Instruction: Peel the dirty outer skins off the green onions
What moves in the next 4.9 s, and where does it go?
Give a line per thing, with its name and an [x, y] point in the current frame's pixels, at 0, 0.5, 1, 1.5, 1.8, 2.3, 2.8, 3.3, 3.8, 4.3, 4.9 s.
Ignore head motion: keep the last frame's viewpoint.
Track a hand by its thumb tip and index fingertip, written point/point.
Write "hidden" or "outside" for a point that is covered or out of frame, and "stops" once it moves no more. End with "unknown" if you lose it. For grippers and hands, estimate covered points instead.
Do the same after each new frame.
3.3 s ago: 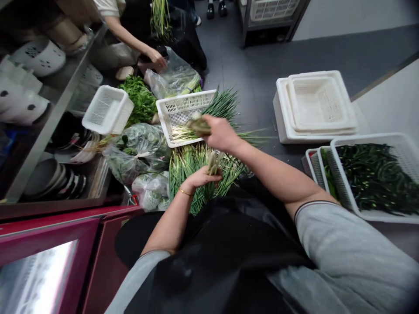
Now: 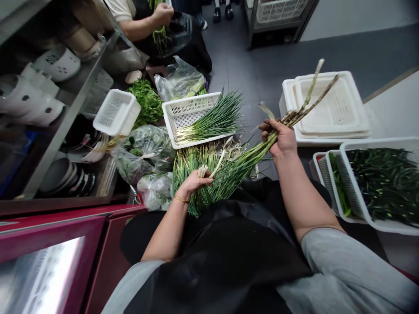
bunch of unpeeled green onions: [270, 140] [241, 152] [255, 142] [253, 146] [238, 148] [234, 160] [225, 165] [217, 163] [245, 149] [268, 145] [225, 155]
bunch of peeled green onions: [202, 181] [206, 181] [203, 181] [201, 186] [203, 184] [191, 179] [204, 174] [186, 165] [197, 178] [191, 183] [201, 176]
left hand: [214, 181]/[212, 179] [221, 179]/[220, 176] [218, 177]/[216, 179] [216, 184]/[213, 186] [218, 181]/[216, 181] [198, 163]/[201, 164] [220, 167]/[213, 164] [201, 149]/[194, 152] [213, 171]/[210, 168] [205, 177]/[201, 176] [215, 173]/[216, 169]
right hand: [270, 116]/[269, 122] [223, 150]/[229, 150] [241, 132]/[243, 133] [237, 136]/[242, 139] [222, 148]/[222, 145] [224, 146]/[223, 143] [213, 160]/[211, 154] [206, 170]/[211, 167] [231, 137]/[235, 139] [254, 123]/[255, 128] [211, 156]/[214, 156]

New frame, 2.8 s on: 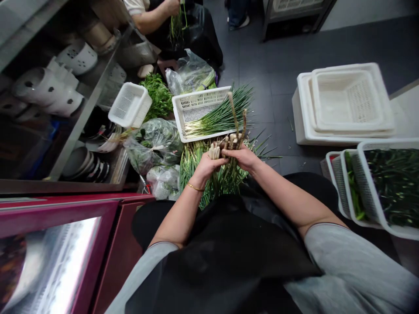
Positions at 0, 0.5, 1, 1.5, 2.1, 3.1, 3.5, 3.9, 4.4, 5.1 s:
bunch of unpeeled green onions: [234, 157] [225, 156] [255, 142] [280, 139] [234, 148] [253, 135] [245, 140] [244, 144] [235, 152] [227, 156]
bunch of peeled green onions: [213, 166] [195, 157] [205, 170] [199, 174] [210, 168] [208, 174] [205, 173] [199, 167] [210, 167] [197, 162]
left hand: [228, 159]/[221, 157] [211, 142]/[203, 145] [222, 163]/[218, 161] [212, 170]/[209, 169] [224, 165]/[224, 162] [217, 171]/[225, 161] [218, 166]/[219, 168] [205, 156]/[201, 165] [226, 161]/[222, 159] [210, 149]/[206, 151]
right hand: [223, 151]/[221, 146] [215, 163]/[219, 160] [241, 130]/[245, 133] [266, 116]/[266, 122] [220, 149]/[223, 149] [236, 128]/[239, 134] [230, 143]/[234, 139] [233, 131]/[231, 129] [220, 142]/[220, 139] [211, 160]/[216, 158]

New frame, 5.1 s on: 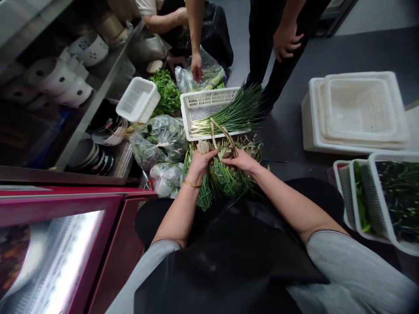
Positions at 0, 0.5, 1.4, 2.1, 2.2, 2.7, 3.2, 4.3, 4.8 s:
bunch of unpeeled green onions: [236, 159] [243, 159] [254, 140] [236, 158] [227, 156] [248, 143] [245, 150] [256, 147] [267, 135]
bunch of peeled green onions: [205, 162] [198, 159] [217, 168] [217, 172] [216, 172] [208, 162] [216, 165] [203, 167] [195, 171]
left hand: [219, 150]/[215, 151] [211, 142]/[208, 144] [233, 167]/[227, 166] unknown
right hand: [220, 162]/[224, 160] [228, 160]/[227, 162] [239, 135]/[244, 138] [227, 154]/[228, 153] [226, 156]/[225, 154] [235, 146]/[236, 142] [229, 142]/[231, 141] [247, 145]/[241, 144] [254, 136]/[254, 137]

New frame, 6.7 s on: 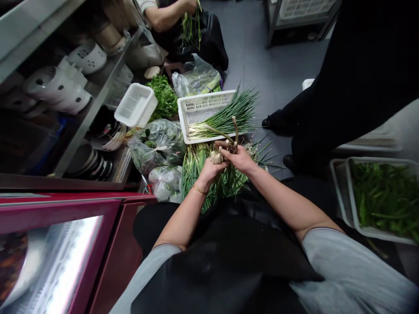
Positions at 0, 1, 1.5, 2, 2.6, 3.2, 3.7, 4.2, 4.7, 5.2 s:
bunch of unpeeled green onions: [234, 154] [232, 154] [276, 134] [243, 150] [234, 151] [259, 137] [241, 147] [251, 139] [242, 151] [241, 149]
bunch of peeled green onions: [215, 168] [204, 168] [198, 175] [196, 172] [208, 167] [205, 174] [207, 174] [197, 171] [221, 166] [213, 166]
left hand: [230, 162]/[226, 158] [218, 162]/[215, 160] [209, 172]/[208, 169] [209, 168]/[208, 165] [224, 162]/[220, 158] [219, 171]/[219, 164] [219, 174]/[219, 167] [203, 167]/[203, 166] [237, 165]/[232, 159] [227, 163]/[223, 159]
right hand: [220, 150]/[216, 145] [218, 154]/[225, 157] [277, 113]/[277, 124] [230, 152]/[230, 148] [219, 152]/[226, 152] [250, 127]/[251, 132] [226, 148]/[233, 151] [234, 139]/[239, 143] [229, 138]/[227, 139] [230, 141]/[227, 141]

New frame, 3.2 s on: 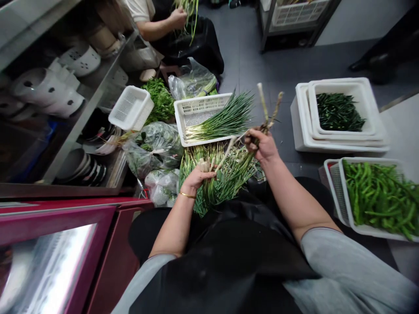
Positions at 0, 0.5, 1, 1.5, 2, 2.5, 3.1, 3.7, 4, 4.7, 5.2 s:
bunch of unpeeled green onions: [257, 140] [239, 150] [249, 142] [240, 154] [239, 152] [220, 163] [237, 154] [278, 137] [284, 136] [246, 142] [246, 144]
bunch of peeled green onions: [203, 177] [205, 178] [195, 175] [219, 169] [211, 169] [203, 165] [200, 173] [197, 174] [195, 175] [212, 170] [195, 172]
left hand: [217, 174]/[217, 167] [218, 177]/[218, 170] [202, 171]/[201, 169] [236, 167]/[230, 162] [225, 166]/[222, 161] [216, 157]/[211, 154] [214, 168]/[213, 162] [208, 173]/[206, 167] [205, 174]/[203, 170] [227, 168]/[222, 167] [204, 167]/[205, 163]
right hand: [247, 130]/[248, 135] [224, 151]/[231, 154] [232, 142]/[237, 146] [227, 141]/[225, 142] [228, 144]/[225, 144] [214, 167]/[216, 162] [223, 156]/[227, 159] [275, 112]/[269, 125] [282, 110]/[269, 120] [229, 145]/[232, 151] [238, 144]/[243, 145]

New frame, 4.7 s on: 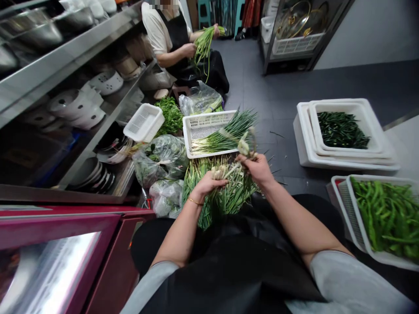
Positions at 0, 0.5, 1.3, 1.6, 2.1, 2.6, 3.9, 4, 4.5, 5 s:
bunch of unpeeled green onions: [249, 157] [248, 158] [243, 168] [238, 172] [236, 170] [236, 171] [250, 158] [232, 176] [230, 176] [254, 147]
bunch of peeled green onions: [215, 182] [199, 184] [204, 179] [219, 181] [213, 184] [207, 178] [194, 188] [194, 189] [210, 187] [197, 187]
left hand: [230, 181]/[226, 179] [208, 179]/[209, 175] [216, 171]/[214, 169] [236, 178]/[232, 170] [226, 184]/[225, 169] [219, 171]/[216, 167] [203, 187]/[204, 182] [203, 188]/[204, 183] [221, 190]/[222, 181] [211, 183]/[208, 180]
right hand: [232, 159]/[235, 165] [241, 158]/[246, 159] [235, 149]/[228, 154] [229, 158]/[219, 158] [224, 164]/[221, 167] [224, 164]/[223, 166] [238, 164]/[239, 156] [226, 182]/[224, 176] [221, 180]/[221, 176] [242, 157]/[241, 149]

